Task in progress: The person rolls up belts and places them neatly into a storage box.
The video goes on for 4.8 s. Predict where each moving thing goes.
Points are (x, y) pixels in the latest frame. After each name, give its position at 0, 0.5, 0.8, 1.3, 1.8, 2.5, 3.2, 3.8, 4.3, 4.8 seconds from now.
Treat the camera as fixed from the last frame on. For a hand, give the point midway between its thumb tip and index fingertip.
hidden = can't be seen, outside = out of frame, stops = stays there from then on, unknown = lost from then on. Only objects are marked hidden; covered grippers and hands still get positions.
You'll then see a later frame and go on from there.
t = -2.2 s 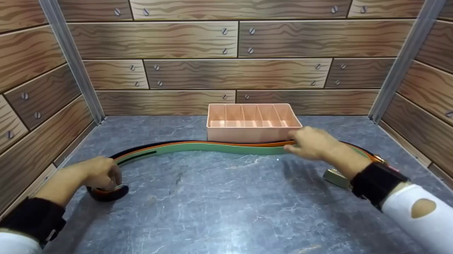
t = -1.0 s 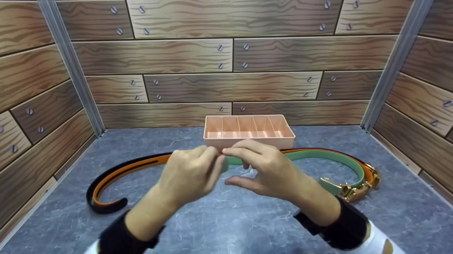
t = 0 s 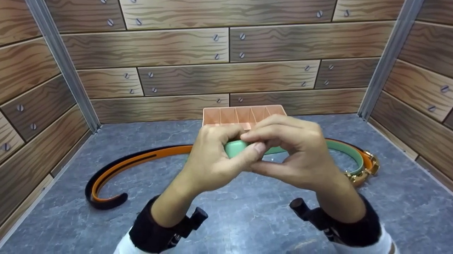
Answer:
mint green belt with gold buckle: (236, 148) (240, 152) (239, 142) (239, 141) (243, 157) (237, 151) (241, 156) (245, 160) (244, 156) (240, 149)
left hand: (264, 150) (251, 156) (259, 148) (258, 149) (262, 161) (253, 155) (263, 159) (266, 164) (257, 159) (267, 158)
right hand: (249, 154) (245, 151) (254, 149) (252, 149) (241, 164) (241, 162) (245, 163) (247, 165) (244, 166) (248, 160)

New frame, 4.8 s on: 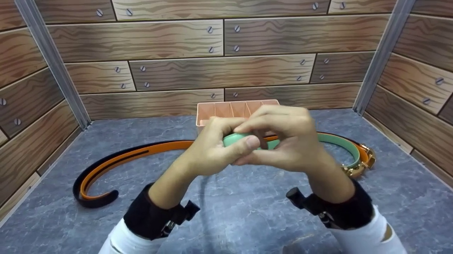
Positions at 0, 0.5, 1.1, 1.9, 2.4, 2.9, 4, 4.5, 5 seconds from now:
mint green belt with gold buckle: (235, 139) (239, 149) (242, 152) (245, 149) (246, 154) (247, 154) (242, 152) stops
left hand: (263, 147) (253, 152) (257, 155) (270, 155) (257, 159) (271, 160) (264, 157) (269, 158) (272, 157)
right hand: (243, 150) (242, 154) (242, 162) (250, 157) (245, 163) (248, 169) (245, 165) (244, 163) (250, 162)

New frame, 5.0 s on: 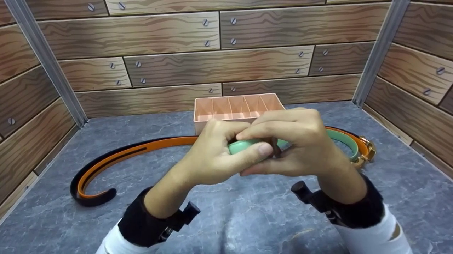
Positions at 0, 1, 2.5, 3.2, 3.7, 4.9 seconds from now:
mint green belt with gold buckle: (241, 146) (236, 149) (242, 151) (241, 148) (240, 151) (241, 157)
left hand: (270, 152) (265, 156) (260, 157) (258, 154) (260, 158) (260, 161)
right hand: (247, 158) (242, 163) (243, 161) (242, 159) (244, 159) (242, 173)

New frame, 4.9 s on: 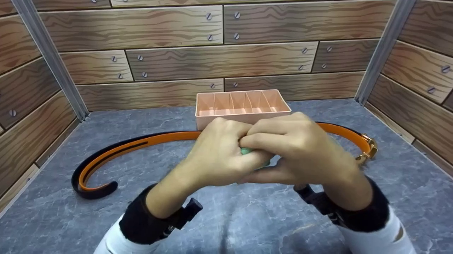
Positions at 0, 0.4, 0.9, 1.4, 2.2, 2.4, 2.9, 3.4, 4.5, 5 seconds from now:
mint green belt with gold buckle: (245, 151) (245, 141) (246, 147) (239, 139) (242, 146) (243, 141) (242, 139) (242, 141) (246, 150) (243, 143)
left hand: (264, 155) (275, 149) (259, 152) (267, 147) (258, 151) (268, 148) (266, 145) (259, 146) (259, 156) (264, 155)
right hand: (246, 167) (249, 156) (245, 156) (246, 150) (247, 151) (251, 149) (245, 151) (246, 147) (250, 155) (245, 157)

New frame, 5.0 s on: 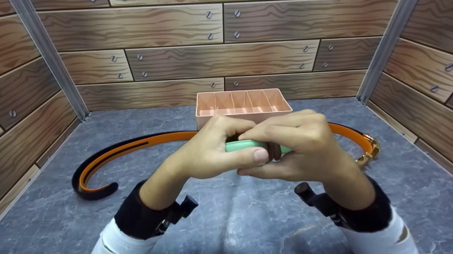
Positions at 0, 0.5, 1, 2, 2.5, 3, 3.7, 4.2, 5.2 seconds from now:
mint green belt with gold buckle: (243, 145) (245, 150) (246, 144) (243, 144) (246, 149) (244, 145) (244, 139) (247, 144) (255, 128)
left hand: (265, 157) (261, 156) (266, 158) (271, 156) (262, 159) (265, 154) (271, 149) (265, 155) (264, 133)
right hand: (245, 160) (243, 162) (249, 157) (245, 157) (245, 164) (242, 159) (247, 152) (250, 155) (262, 134)

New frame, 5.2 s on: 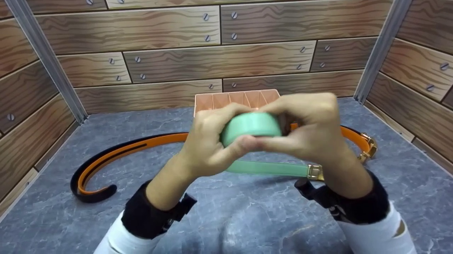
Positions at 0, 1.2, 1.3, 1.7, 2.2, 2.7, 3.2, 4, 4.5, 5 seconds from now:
mint green belt with gold buckle: (251, 128) (257, 121) (255, 122) (261, 124) (261, 122) (260, 125) (260, 128) (257, 134) (260, 134) (258, 137)
left hand: (261, 133) (264, 127) (262, 129) (268, 136) (266, 138) (270, 136) (268, 140) (268, 140) (271, 143) (271, 143)
right hand: (258, 134) (266, 117) (265, 119) (267, 129) (268, 125) (272, 121) (270, 130) (263, 126) (278, 118) (272, 123)

